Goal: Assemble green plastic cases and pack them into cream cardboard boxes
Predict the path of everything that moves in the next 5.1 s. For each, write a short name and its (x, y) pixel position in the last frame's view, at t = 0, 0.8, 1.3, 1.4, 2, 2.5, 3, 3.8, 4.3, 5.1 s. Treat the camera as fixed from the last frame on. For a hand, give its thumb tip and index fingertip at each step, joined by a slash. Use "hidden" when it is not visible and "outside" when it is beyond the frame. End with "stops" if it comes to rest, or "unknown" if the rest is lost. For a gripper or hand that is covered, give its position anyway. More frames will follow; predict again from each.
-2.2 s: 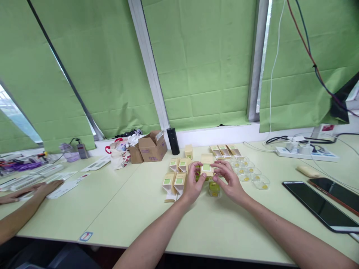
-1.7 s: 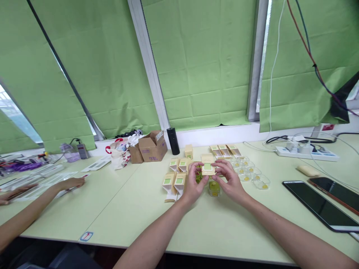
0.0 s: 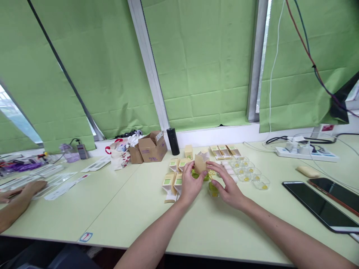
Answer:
cream cardboard box: (200, 164) (212, 178) (212, 186) (213, 186) (212, 186) (212, 188) (214, 188) stops
green case with clear cover: (214, 189) (223, 184) (223, 184) (224, 184) (223, 184) (223, 183) (227, 164) (216, 176) (214, 181) (212, 185)
left hand: (205, 170)/(198, 163) (207, 184)/(205, 172) (208, 190)/(206, 173) (207, 187)/(207, 176) (206, 178)/(210, 176) (204, 179)/(207, 169) (206, 183)/(207, 167) (207, 184)/(208, 167) (205, 185)/(207, 167) (205, 186)/(208, 167)
right hand: (213, 180)/(207, 167) (225, 186)/(223, 182) (224, 186)/(223, 183) (225, 186)/(223, 183) (225, 187)/(225, 183) (226, 187)/(225, 184) (227, 166)/(225, 159) (219, 178)/(214, 168) (218, 185)/(216, 179) (214, 181)/(215, 186)

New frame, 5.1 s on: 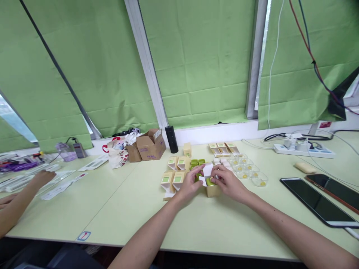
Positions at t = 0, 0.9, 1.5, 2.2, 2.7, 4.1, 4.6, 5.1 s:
left hand: (203, 184)/(206, 165) (202, 180)/(206, 165) (207, 177)/(206, 166) (209, 179)/(205, 167) (208, 180)/(205, 168) (206, 180)/(207, 176) (206, 180)/(207, 177) (207, 181)/(206, 181)
right hand: (212, 179)/(213, 183) (220, 170)/(218, 167) (218, 173)/(217, 167) (221, 177)/(217, 167) (217, 176)/(216, 168) (213, 179)/(213, 170) (216, 176)/(215, 175) (217, 179)/(217, 179)

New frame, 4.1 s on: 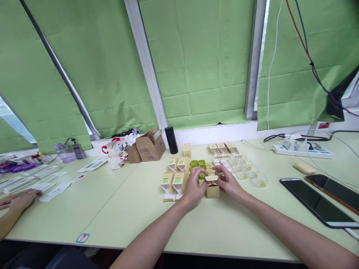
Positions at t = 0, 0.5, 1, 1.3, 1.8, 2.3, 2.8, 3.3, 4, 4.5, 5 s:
left hand: (206, 181)/(207, 177) (206, 181)/(207, 178) (207, 182)/(206, 182) (207, 184)/(208, 185) (207, 186)/(207, 188) (206, 188)/(208, 190) (206, 188)/(208, 191) (199, 183)/(205, 184) (200, 183)/(205, 186) (210, 184)/(211, 174) (212, 185)/(217, 172)
right hand: (213, 179)/(213, 171) (216, 177)/(215, 176) (217, 180)/(217, 180) (219, 182)/(218, 183) (220, 185)/(219, 187) (220, 187)/(219, 189) (220, 188)/(220, 192) (224, 184)/(218, 178) (224, 180)/(216, 174) (228, 177)/(220, 173) (225, 175)/(221, 172)

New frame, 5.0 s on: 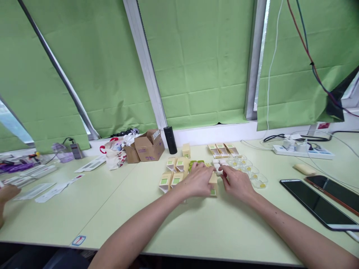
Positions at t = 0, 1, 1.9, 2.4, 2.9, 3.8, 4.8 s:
cream cardboard box: (213, 185) hidden (193, 150) stops
green plastic case: hidden (194, 183) (194, 183) (194, 183) (194, 183) (195, 183) (204, 184)
left hand: (211, 186)/(216, 173) (197, 156)/(199, 149) (203, 158)/(200, 150) (204, 157)/(198, 148) (205, 154)/(201, 144) (194, 184)/(192, 187) (200, 191)/(202, 195)
right hand: (225, 176)/(220, 173) (216, 183)/(215, 183) (216, 184)/(214, 185) (216, 185)/(214, 185) (216, 186)/(214, 186) (214, 192)/(213, 193) (214, 189)/(208, 177)

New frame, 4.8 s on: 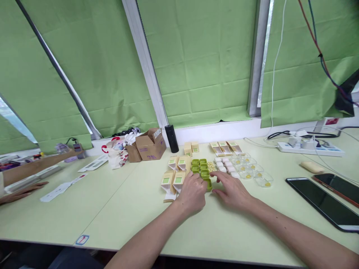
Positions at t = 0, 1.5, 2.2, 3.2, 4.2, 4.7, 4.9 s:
green plastic case: (207, 184) (212, 175) (212, 176) (203, 173) (202, 171) (204, 172) (206, 174)
left hand: (202, 190)/(204, 195) (207, 179)/(207, 170) (207, 177)/(208, 175) (203, 178)/(202, 167) (203, 176)/(199, 164) (205, 178)/(201, 167) (206, 180)/(203, 168)
right hand: (217, 189)/(211, 176) (217, 179)/(214, 170) (216, 182)/(213, 171) (218, 182)/(210, 177) (218, 180)/(210, 180) (219, 175)/(213, 174) (217, 172)/(214, 171)

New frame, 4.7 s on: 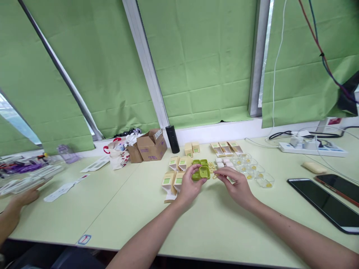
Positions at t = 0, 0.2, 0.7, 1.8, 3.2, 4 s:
green plastic case: (205, 173) (206, 174) (208, 176) (211, 179) (210, 179) (212, 176)
left hand: (206, 179)/(202, 167) (207, 180)/(204, 168) (209, 182)/(205, 169) (211, 186)/(211, 174) (211, 186)/(212, 174) (210, 181)/(208, 169)
right hand: (219, 175)/(214, 174) (218, 173)/(215, 171) (220, 168)/(220, 173) (218, 179)/(213, 179) (216, 180)/(212, 180) (218, 182)/(212, 168)

